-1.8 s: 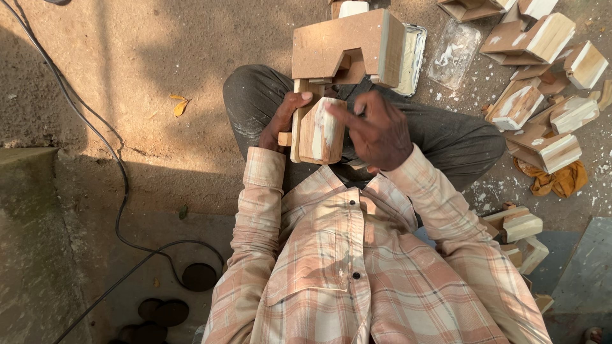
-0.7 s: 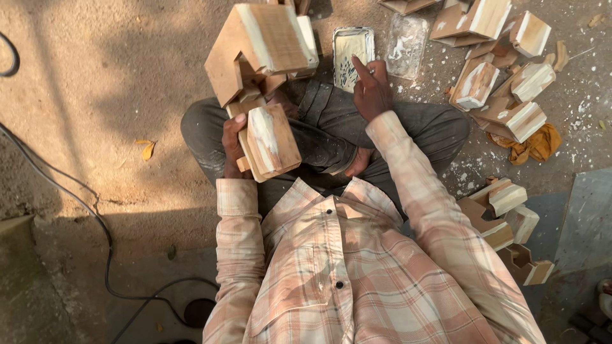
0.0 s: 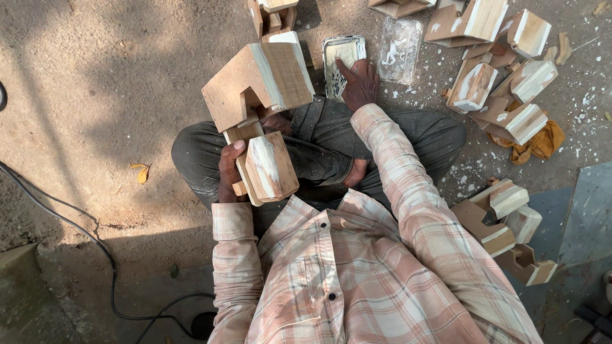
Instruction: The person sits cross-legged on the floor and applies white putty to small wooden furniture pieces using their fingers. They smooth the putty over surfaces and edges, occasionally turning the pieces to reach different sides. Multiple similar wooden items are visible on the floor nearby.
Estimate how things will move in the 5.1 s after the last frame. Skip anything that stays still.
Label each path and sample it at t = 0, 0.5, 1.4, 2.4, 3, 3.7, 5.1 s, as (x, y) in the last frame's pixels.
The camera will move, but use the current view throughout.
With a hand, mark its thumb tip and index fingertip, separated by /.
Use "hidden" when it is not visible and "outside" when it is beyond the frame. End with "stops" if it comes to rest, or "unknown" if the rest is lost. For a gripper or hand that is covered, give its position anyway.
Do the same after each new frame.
wooden toy truck body with white putty: (256, 121) (258, 120) (277, 108) stops
left hand: (239, 145)/(253, 135) (240, 142)/(254, 132) (255, 128)/(273, 121) stops
right hand: (350, 81)/(334, 56) (346, 81)/(338, 61) (315, 156)/(288, 169) (314, 167)/(283, 180) (311, 171)/(282, 187) (321, 147)/(282, 156) (315, 132)/(278, 137)

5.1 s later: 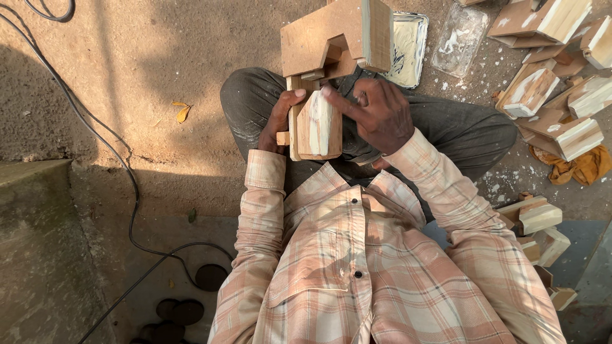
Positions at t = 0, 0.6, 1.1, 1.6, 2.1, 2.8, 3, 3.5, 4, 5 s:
wooden toy truck body with white putty: (323, 76) (317, 78) (299, 68) (296, 71) (295, 74) (315, 74) (324, 80) (347, 101) (360, 111) (354, 115)
left hand: (299, 93)/(313, 91) (290, 94)/(304, 95) (274, 88)/(292, 80) (282, 110)/(280, 82) (283, 113)/(277, 88) (304, 107)/(302, 90) (311, 115)/(308, 100) (328, 132)/(325, 113) (344, 141)/(339, 117) (328, 141)/(326, 131)
right hand: (362, 101)/(327, 96) (362, 99)/(327, 86) (405, 85)/(408, 57) (403, 69)/(399, 40) (403, 70)/(392, 50) (406, 121)/(414, 93) (400, 143)/(408, 116) (377, 188)/(374, 164) (372, 207)/(382, 188) (392, 180)/(376, 187)

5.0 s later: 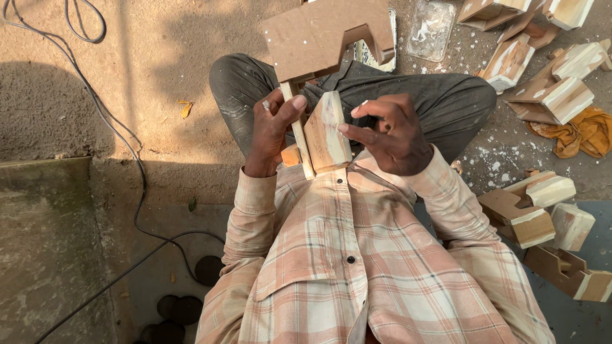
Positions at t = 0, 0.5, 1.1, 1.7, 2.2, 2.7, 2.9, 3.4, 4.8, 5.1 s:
left hand: (299, 100)/(302, 100) (307, 102)/(309, 97) (309, 103)/(310, 100) (308, 105)/(309, 103) (307, 104)/(308, 105) (308, 105)/(310, 101) (310, 102)/(312, 103) (308, 97)/(311, 99) (312, 103)/(312, 100) (303, 102)/(306, 108)
right hand: (362, 131)/(340, 128) (360, 137)/(339, 141) (365, 124)/(341, 127) (357, 143)/(338, 146) (362, 153)/(344, 157) (354, 166)/(335, 163) (362, 151)/(342, 151) (361, 147)/(338, 143) (370, 110)/(342, 103) (382, 118)/(361, 101)

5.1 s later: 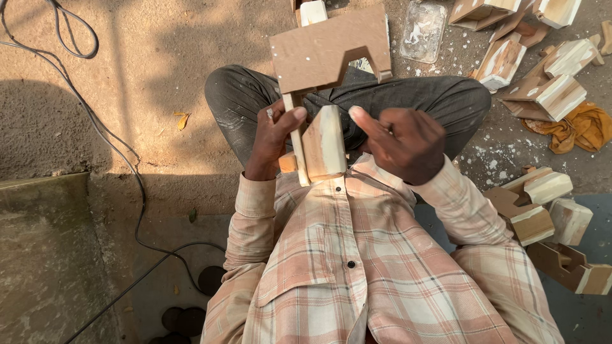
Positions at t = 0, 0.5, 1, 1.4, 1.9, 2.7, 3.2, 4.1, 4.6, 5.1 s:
wooden toy truck body with white putty: (320, 88) (294, 79) (286, 77) (298, 82) (310, 77) (315, 75) (300, 68) (296, 63) (262, 60) (252, 70)
left hand: (300, 111)/(303, 116) (268, 108)/(287, 99) (253, 104)/(296, 88) (262, 105)/(309, 101) (272, 104)/(315, 102) (279, 98)/(313, 98) (268, 84)/(315, 78) (271, 87)/(305, 78) (246, 95)/(273, 81) (242, 108)/(264, 98)
right hand: (379, 124)/(359, 110) (380, 128)/(408, 87) (363, 139)/(385, 102) (352, 153)/(375, 127) (342, 181)/(346, 167) (352, 194)/(357, 168) (367, 165)/(378, 136) (347, 121)/(397, 66) (365, 83)/(384, 55) (376, 68)/(368, 46)

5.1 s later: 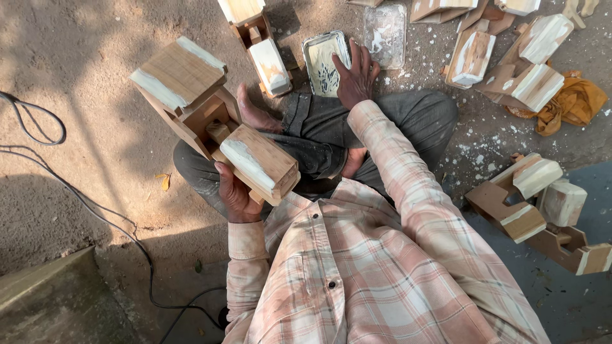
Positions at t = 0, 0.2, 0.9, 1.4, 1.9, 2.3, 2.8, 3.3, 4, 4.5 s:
right hand: (346, 76)/(333, 56) (344, 77)/(331, 52) (338, 82)/(337, 58) (316, 169)/(299, 163) (316, 164)/(304, 163) (312, 177)/(299, 166) (312, 187)/(295, 179) (319, 167)/(304, 161) (328, 164)/(317, 148) (320, 178)/(305, 169)

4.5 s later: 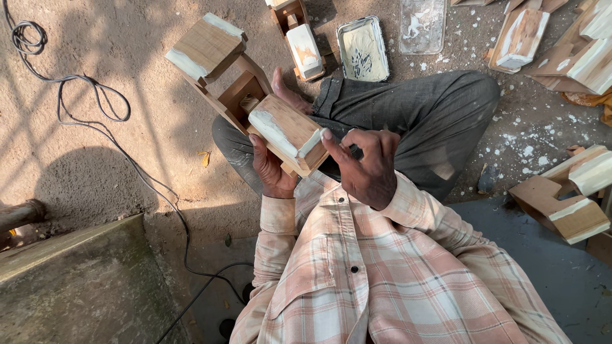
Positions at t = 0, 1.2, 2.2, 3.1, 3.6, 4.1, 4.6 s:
wooden toy truck body with white putty: (247, 97) (258, 94) (239, 98) (237, 102) (247, 88) (260, 94) (260, 97)
left hand: (251, 140)/(270, 120) (261, 137)/(280, 118) (243, 139)/(257, 119) (243, 143)/(257, 126) (248, 124)/(264, 102) (257, 122)/(275, 117) (258, 126)/(277, 115)
right hand: (342, 149)/(325, 134) (345, 138)/(312, 145) (384, 69)/(370, 52) (379, 71)/(362, 60) (362, 96)/(353, 84) (351, 113)/(315, 141) (355, 111)/(320, 133)

